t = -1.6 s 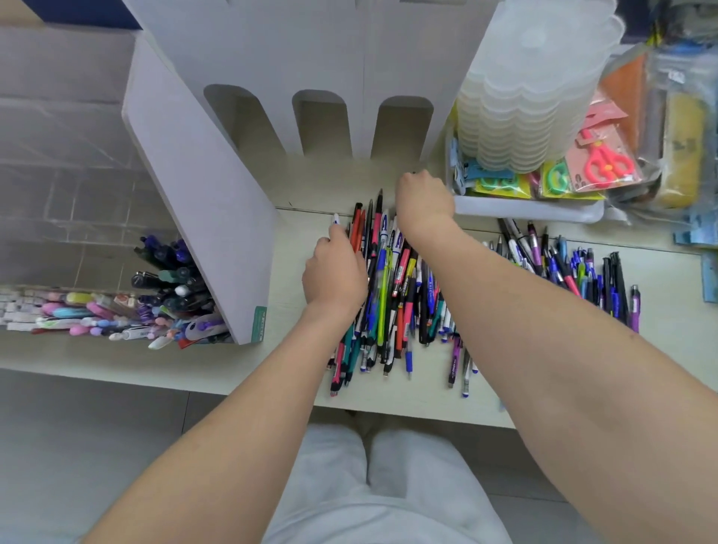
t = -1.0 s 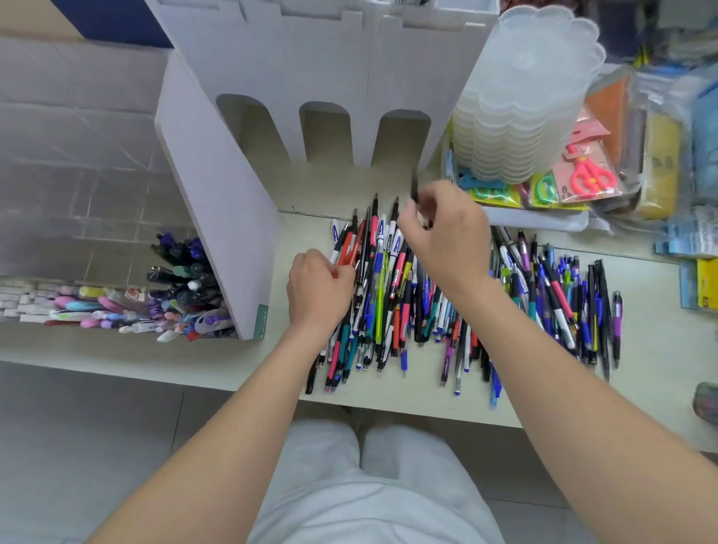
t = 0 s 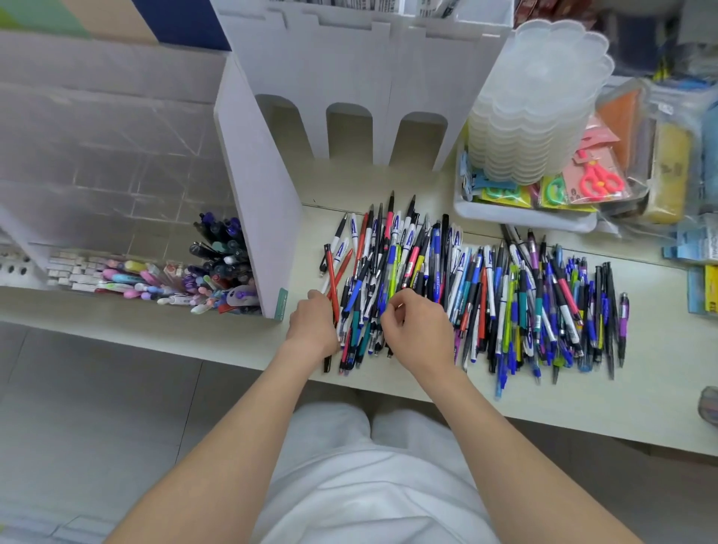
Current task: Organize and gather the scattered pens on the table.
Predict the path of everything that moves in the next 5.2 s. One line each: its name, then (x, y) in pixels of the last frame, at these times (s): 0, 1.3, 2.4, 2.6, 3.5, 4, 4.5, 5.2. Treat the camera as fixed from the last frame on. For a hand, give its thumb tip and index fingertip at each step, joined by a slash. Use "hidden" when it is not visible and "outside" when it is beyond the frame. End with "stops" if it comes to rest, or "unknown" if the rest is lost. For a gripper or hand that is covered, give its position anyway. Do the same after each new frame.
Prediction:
pile of assorted pens: (466, 294) (479, 287) (511, 301) (511, 302) (483, 302) (487, 298) (467, 303) (482, 297)
pink and black pen: hidden hidden hidden (425, 202) (425, 202) (425, 202) (393, 195) (451, 247)
left hand: (329, 343)/(318, 311) (354, 265)/(325, 248) (459, 264)/(400, 250) (436, 258)/(399, 255) (362, 324)/(356, 292) (345, 304)/(336, 291) (364, 287)/(344, 281) (349, 257)/(324, 222)
right hand: (392, 306)/(391, 311) (438, 285)/(447, 284) (471, 292)/(477, 271) (434, 303)/(454, 270) (388, 359)/(382, 352) (410, 301)/(417, 314) (417, 206)/(412, 188) (452, 261)/(462, 257)

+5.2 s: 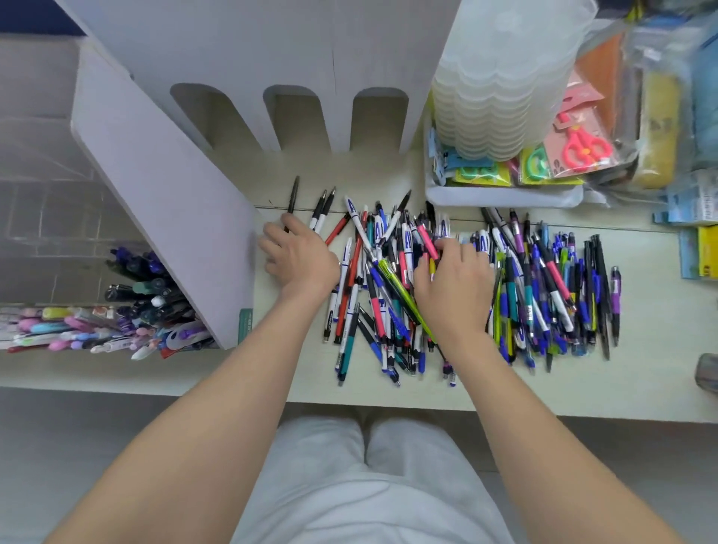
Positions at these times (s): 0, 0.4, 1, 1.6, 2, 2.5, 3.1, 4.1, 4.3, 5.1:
pile of assorted pens: (466, 292) (476, 286) (480, 292) (474, 295) (479, 296) (478, 299) (482, 295) (485, 294) (485, 295) (482, 300)
pink and black pen: (426, 241) (420, 258) (425, 287) hidden hidden hidden hidden hidden hidden hidden
left hand: (317, 261)/(284, 225) (334, 272)/(330, 249) (324, 291)/(318, 258) (372, 238)/(338, 229) (379, 249)/(353, 243) (396, 253)/(353, 236) (486, 294)/(480, 256) (489, 294)/(473, 247) (490, 293)/(475, 247) (473, 296)/(462, 254)
right hand: (430, 256)/(440, 250) (434, 279)/(440, 263) (425, 316)/(435, 306) (449, 296)/(477, 264) (469, 289)/(475, 270) (528, 251)/(527, 239) (496, 226)/(517, 236) (504, 238)/(505, 243) (504, 238)/(500, 239) (483, 278)/(488, 277)

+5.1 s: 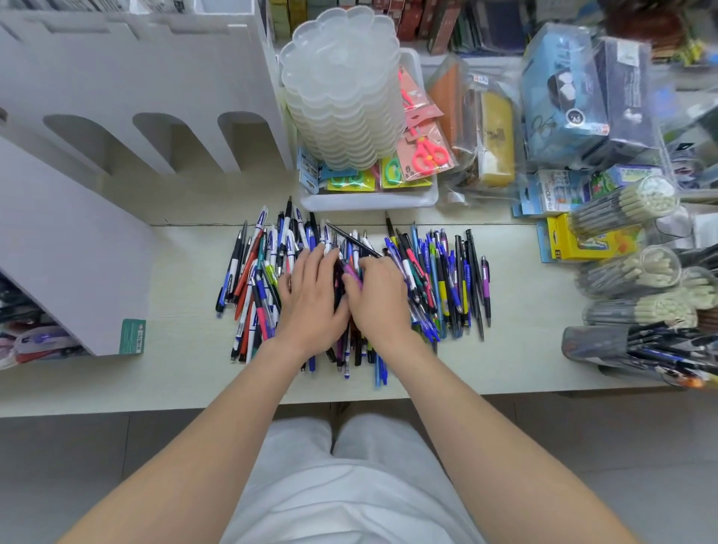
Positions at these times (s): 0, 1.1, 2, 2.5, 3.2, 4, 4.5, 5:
left hand: (343, 288)/(333, 252) (318, 294)/(336, 240) (300, 275)/(295, 289) (306, 239)/(298, 249) (304, 243)/(288, 240) (304, 265)/(303, 282) (353, 276)/(343, 282) (416, 289)/(412, 286)
right hand: (350, 272)/(359, 271) (388, 253)/(386, 252) (388, 257)/(384, 257) (381, 233)/(386, 238) (360, 234)/(370, 240) (379, 289)/(387, 300) (377, 299)/(379, 295) (437, 280)/(484, 279)

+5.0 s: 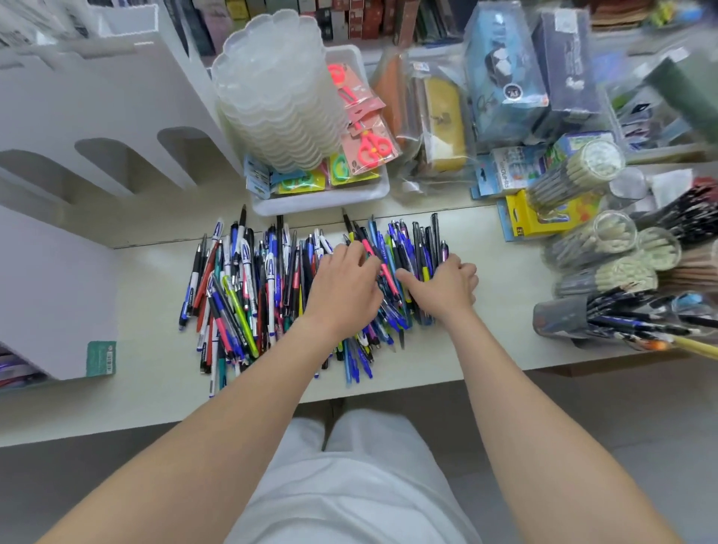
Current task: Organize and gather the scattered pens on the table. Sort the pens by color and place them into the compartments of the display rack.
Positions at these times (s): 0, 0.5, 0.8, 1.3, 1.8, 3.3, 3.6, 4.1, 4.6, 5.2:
bunch of blue, black and purple pens: hidden (402, 251) (399, 251) (371, 250) (355, 264) outside outside outside outside outside
left hand: (372, 281)/(368, 279) (363, 282)/(363, 286) (361, 282)/(362, 288) (322, 218)/(333, 230) (343, 221)/(369, 229) outside outside outside outside outside
right hand: (398, 271)/(449, 265) (397, 271)/(422, 261) (398, 279)/(419, 269) (380, 284)/(392, 271) (359, 286)/(363, 274) outside outside outside outside outside

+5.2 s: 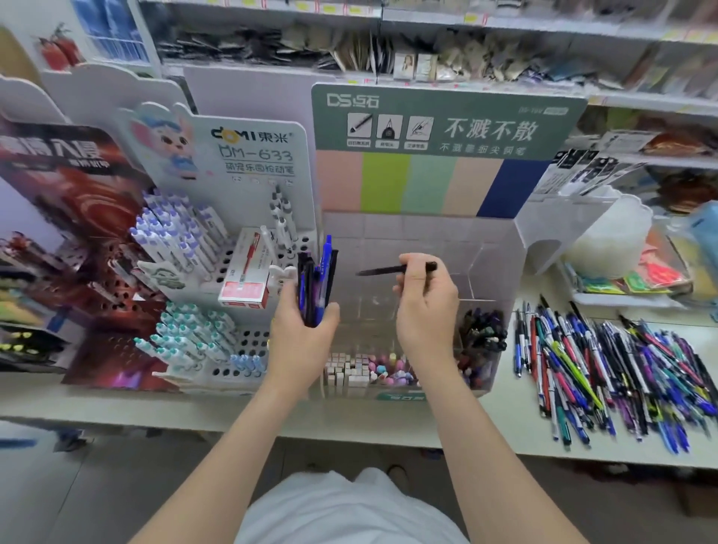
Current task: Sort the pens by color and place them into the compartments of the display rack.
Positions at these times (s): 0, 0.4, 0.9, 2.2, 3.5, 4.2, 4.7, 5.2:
bunch of blue, black and purple pens: (315, 286) (311, 289) (300, 282) (350, 295) (293, 306) (301, 296) (306, 288) (328, 292)
slim black pen: (393, 269) (359, 282) (373, 253) hidden (348, 291) (348, 291) (348, 291) hidden
black pen: (331, 275) (339, 280) (363, 268) hidden (386, 250) (344, 280) (345, 276) hidden
blue and clear pen: hidden hidden hidden hidden (305, 288) (315, 280) (318, 274) (347, 276)
left hand: (335, 301)/(323, 292) (340, 305)/(327, 298) (322, 289)/(314, 278) (365, 310)/(361, 286) (308, 324)/(301, 317) (323, 311)/(313, 307) (324, 300)/(318, 289) (355, 310)/(348, 303)
right hand: (418, 260)/(400, 263) (372, 267)/(361, 269) (402, 240)/(392, 237) (376, 256)/(371, 262) (422, 220)/(421, 229) (364, 263)/(368, 259) (360, 261)/(362, 259) (371, 244)/(364, 241)

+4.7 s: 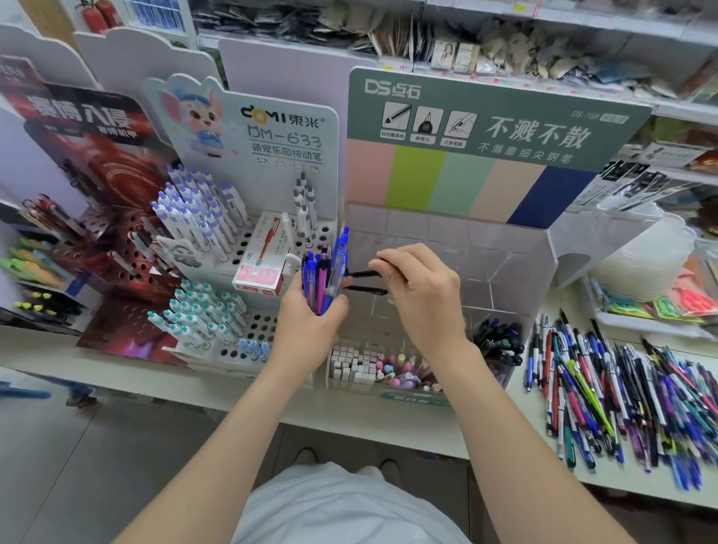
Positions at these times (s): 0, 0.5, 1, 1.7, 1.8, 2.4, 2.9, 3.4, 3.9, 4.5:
bunch of blue, black and purple pens: (323, 280) (346, 288) (347, 282) (355, 283) (365, 286) (387, 299) (379, 303) (368, 295) (354, 276) (373, 287)
blue and clear pen: (338, 269) (368, 276) (391, 297) (409, 287) stops
blue and clear pen: hidden hidden (336, 278) (346, 279) (356, 282) (403, 276) (397, 282) (426, 250) (415, 275) hidden
left hand: (340, 296)/(335, 283) (371, 309)/(365, 301) (365, 284)/(369, 293) (371, 289)/(371, 293) (381, 297)/(379, 302) (399, 309)/(388, 324) (400, 309)/(397, 315) (382, 298)/(378, 306) (355, 292)/(364, 289) (379, 291)/(394, 281)
right hand: (381, 259)/(384, 257) (395, 243)/(388, 239) (407, 268)/(402, 260) (424, 283)/(419, 271) (428, 271)/(421, 256) (425, 253)/(414, 255) (385, 285)/(393, 273) (448, 236)/(456, 234) (408, 275)/(411, 270) (414, 257)/(414, 240)

